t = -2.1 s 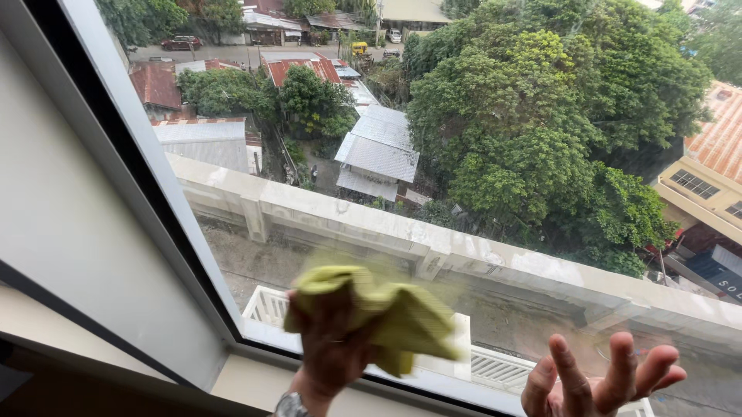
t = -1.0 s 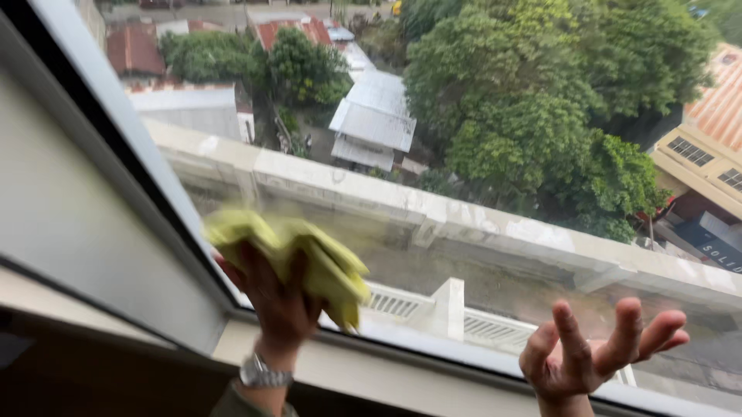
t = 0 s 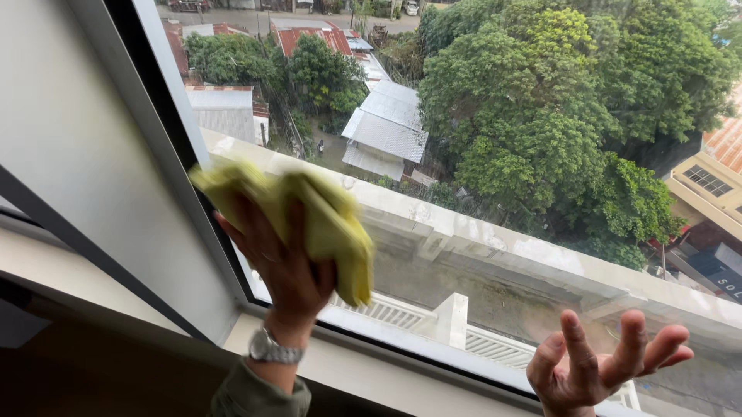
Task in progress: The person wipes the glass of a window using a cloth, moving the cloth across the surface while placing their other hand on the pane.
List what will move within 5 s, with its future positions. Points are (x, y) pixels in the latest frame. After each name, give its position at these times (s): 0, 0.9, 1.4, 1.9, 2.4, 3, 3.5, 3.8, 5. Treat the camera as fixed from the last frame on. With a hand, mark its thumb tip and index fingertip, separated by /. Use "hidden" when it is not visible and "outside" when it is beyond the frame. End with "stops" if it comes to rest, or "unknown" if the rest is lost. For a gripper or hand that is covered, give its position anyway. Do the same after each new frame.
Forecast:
yellow-green cloth: (294, 225) (465, 286) (471, 305) (434, 319) (395, 302) (306, 256) (289, 268) (411, 313) (316, 259)
left hand: (338, 267)/(304, 215) (486, 321)/(479, 275) (463, 336)/(468, 305) (428, 349)/(440, 321) (397, 334)/(403, 297) (335, 293)/(307, 249) (316, 298)/(295, 256) (407, 339)/(418, 310) (344, 305)/(319, 258)
right hand: (571, 348)/(564, 323) (614, 351)/(618, 328) (615, 384)/(592, 358) (601, 370)/(573, 350) (530, 360)/(512, 336) (497, 350)/(531, 337) (500, 344)/(501, 326) (494, 357)/(500, 327) (502, 347)/(491, 331)

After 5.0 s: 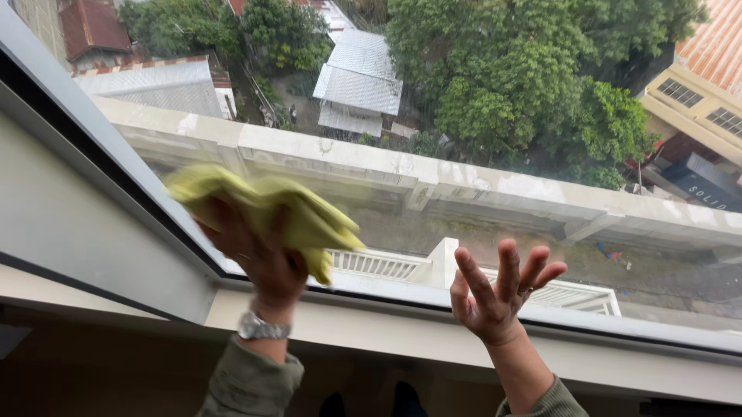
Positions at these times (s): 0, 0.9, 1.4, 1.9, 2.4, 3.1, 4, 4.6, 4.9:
yellow-green cloth: (267, 215) (404, 253) (481, 280) (537, 286) (612, 258) (529, 266) (618, 259) (610, 281) (607, 114)
left hand: (306, 257)/(270, 214) (432, 283)/(422, 248) (481, 298)/(480, 284) (533, 300)/(534, 284) (571, 283)/(545, 254) (527, 291)/(510, 258) (611, 282)/(580, 257) (595, 299)/(622, 284) (529, 194)/(553, 113)
right hand: (474, 274)/(459, 260) (583, 333)/(564, 316) (625, 321)/(601, 307) (669, 330)/(654, 322) (669, 328)/(649, 317) (641, 327)/(614, 318) (655, 336)/(635, 331) outside (705, 299)/(728, 276)

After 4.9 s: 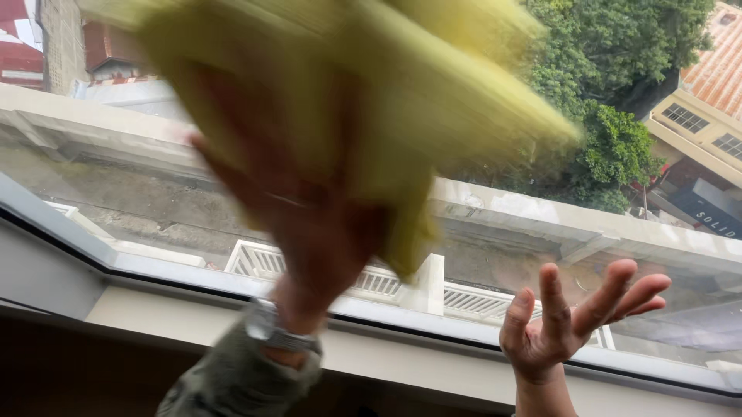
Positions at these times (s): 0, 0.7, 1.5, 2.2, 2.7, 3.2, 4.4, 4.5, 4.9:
yellow-green cloth: (348, 98) (540, 198) outside (572, 245) (551, 273) (579, 284) outside outside outside
left hand: (277, 173)/(290, 96) (527, 254)/(548, 216) (394, 188)/(414, 152) (468, 242)/(497, 219) (438, 229)/(476, 206) (439, 225)/(468, 191) (439, 243)/(515, 209) (612, 318)/(674, 287) (566, 278)/(607, 263)
right hand: (541, 298)/(547, 272) (484, 376)/(528, 302) (656, 243)/(739, 218) (488, 298)/(521, 248) (514, 318)/(529, 292) (523, 322)/(540, 294) outside outside outside

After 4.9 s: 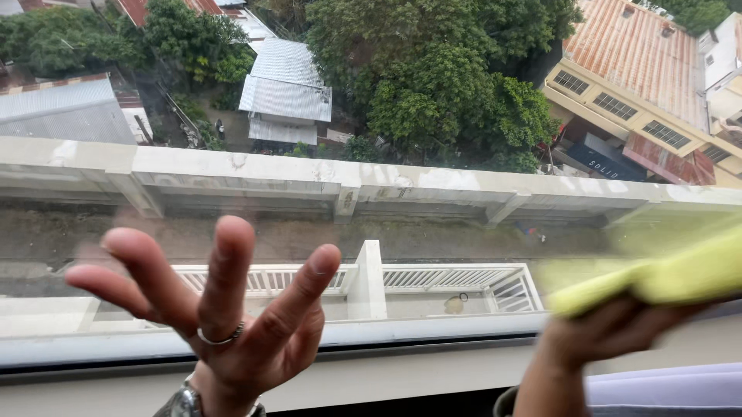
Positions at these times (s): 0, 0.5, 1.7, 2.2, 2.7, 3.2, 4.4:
yellow-green cloth: (661, 276) (644, 261) (600, 221) (563, 241) (599, 263) (622, 240) (638, 273)
left hand: (301, 283)/(343, 257) (369, 279)/(389, 262) (371, 273)/(401, 250) (410, 261)/(439, 218) (426, 250)/(434, 234) (425, 275)/(420, 240) (452, 343)/(444, 300)
right hand: (610, 308)/(675, 296) (577, 303)/(658, 295) (500, 291)/(545, 262) (485, 297)/(519, 284) (526, 306)/(563, 290) (535, 292)/(579, 270) (577, 312)/(612, 294)

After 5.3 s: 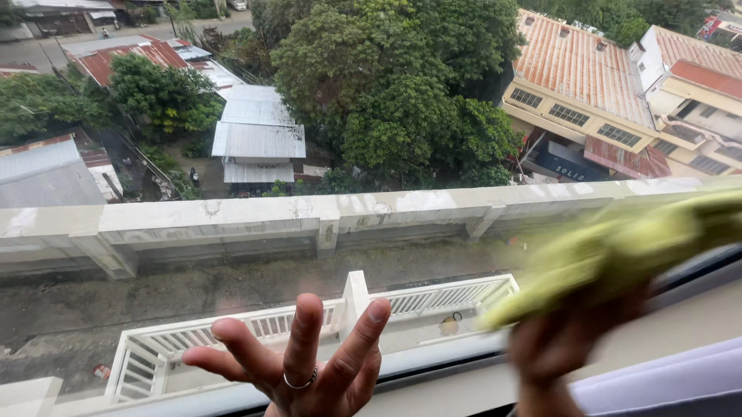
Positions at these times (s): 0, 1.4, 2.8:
yellow-green cloth: (620, 255) (508, 307) (519, 303)
left hand: (418, 386)/(373, 328) outside/(382, 397) outside/(382, 361)
right hand: (546, 310)/(623, 297) (494, 358)/(495, 366) (505, 340)/(551, 325)

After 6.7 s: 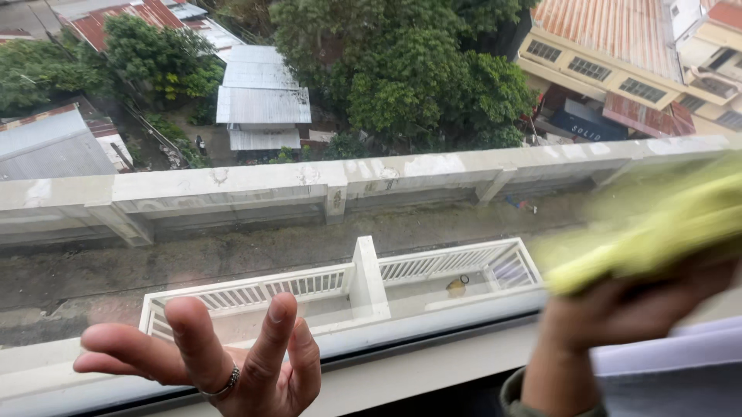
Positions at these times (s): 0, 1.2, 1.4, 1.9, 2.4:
yellow-green cloth: (661, 232) (506, 263) (329, 299) (306, 283) (383, 268)
left hand: outside outside (126, 365)/(73, 340) (109, 374)/(120, 349) (142, 376)/(131, 346)
right hand: (617, 278)/(686, 262) (511, 289)/(549, 253) (297, 351)/(324, 346) (261, 354)/(268, 342) (349, 329)/(397, 326)

